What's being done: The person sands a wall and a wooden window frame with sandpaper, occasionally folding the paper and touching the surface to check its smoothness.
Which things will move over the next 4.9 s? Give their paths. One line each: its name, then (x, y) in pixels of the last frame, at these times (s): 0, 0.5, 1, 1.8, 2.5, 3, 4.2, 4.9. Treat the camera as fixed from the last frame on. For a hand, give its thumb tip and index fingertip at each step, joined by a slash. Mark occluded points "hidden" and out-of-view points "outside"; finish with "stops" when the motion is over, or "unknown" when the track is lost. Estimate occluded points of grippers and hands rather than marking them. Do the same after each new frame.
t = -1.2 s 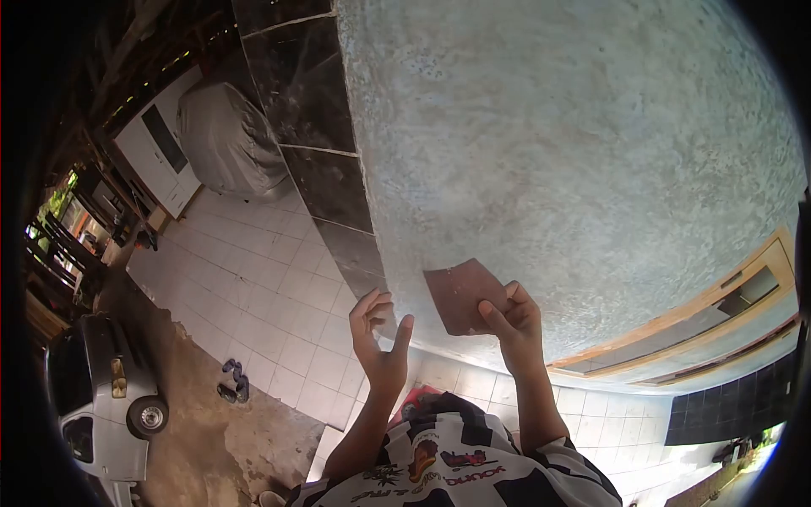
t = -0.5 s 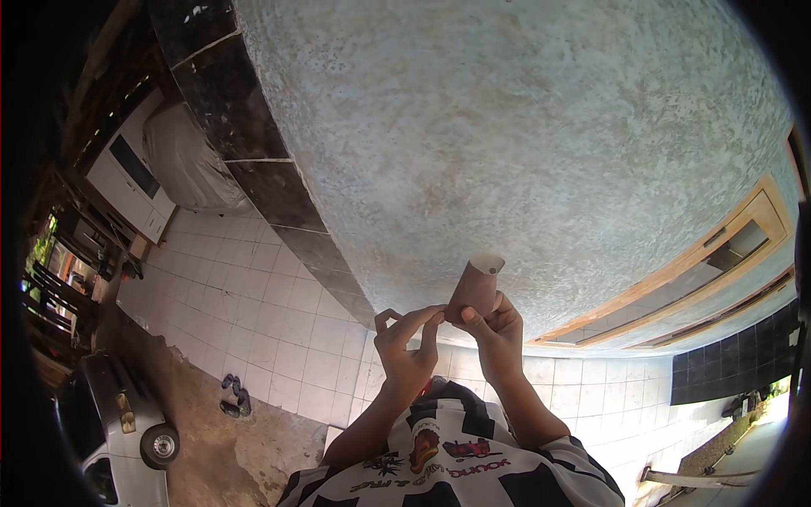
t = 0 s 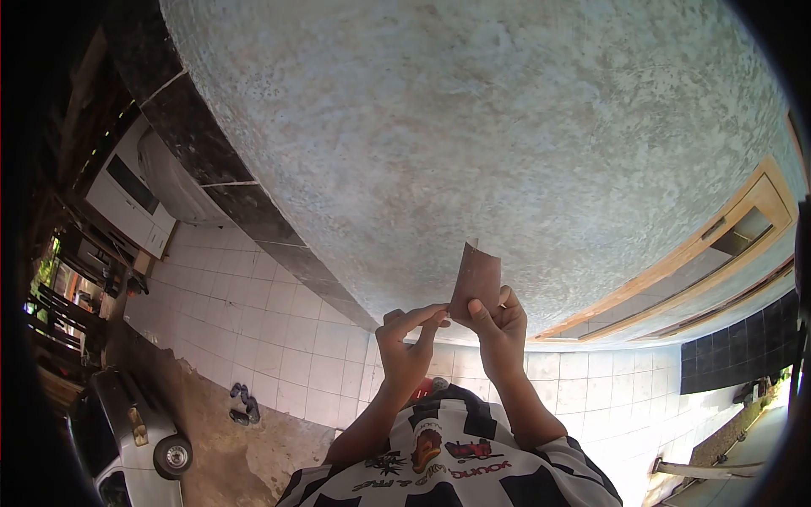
reddish-brown sandpaper sheet: (476, 283) (482, 275) (449, 258) (410, 261) (394, 251) (377, 254) (262, 204) (271, 168)
left hand: (440, 315)/(443, 306) (441, 302)/(449, 295) (408, 287)/(413, 287) (412, 286)/(408, 274) (401, 279)/(388, 263) (386, 280)/(375, 266) (277, 217)/(256, 200) (273, 200)/(251, 156)
right hand: (473, 303)/(489, 306) (472, 300)/(495, 305) (446, 280)/(468, 283) (437, 294)/(444, 284) (419, 285)/(419, 279) (401, 289)/(399, 282) (476, 306)/(480, 302) (475, 309)/(474, 297)

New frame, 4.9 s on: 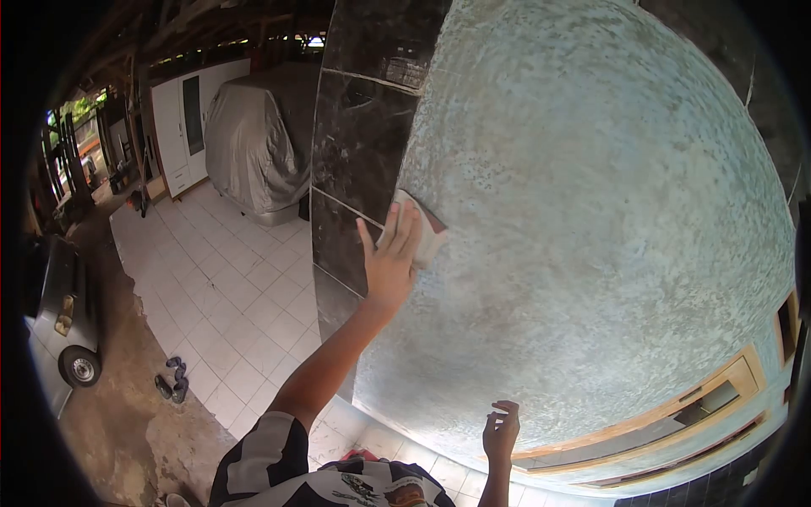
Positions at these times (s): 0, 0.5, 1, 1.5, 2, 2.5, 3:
reddish-brown sandpaper sheet: (416, 228) (434, 232) (451, 198) (459, 191) (461, 178) (442, 182) (467, 377)
left hand: (394, 253)/(410, 208) (413, 259)/(429, 214) (432, 229)/(438, 176) (436, 219)/(453, 169) (443, 215)/(460, 163) (430, 225)/(446, 173) (454, 380)/(468, 373)
right hand: (497, 414)/(502, 404) (478, 405)/(483, 395) (476, 410)/(481, 400) (501, 404)/(515, 390) (519, 381)/(566, 363) (512, 374)/(562, 362) (479, 404)/(515, 366)

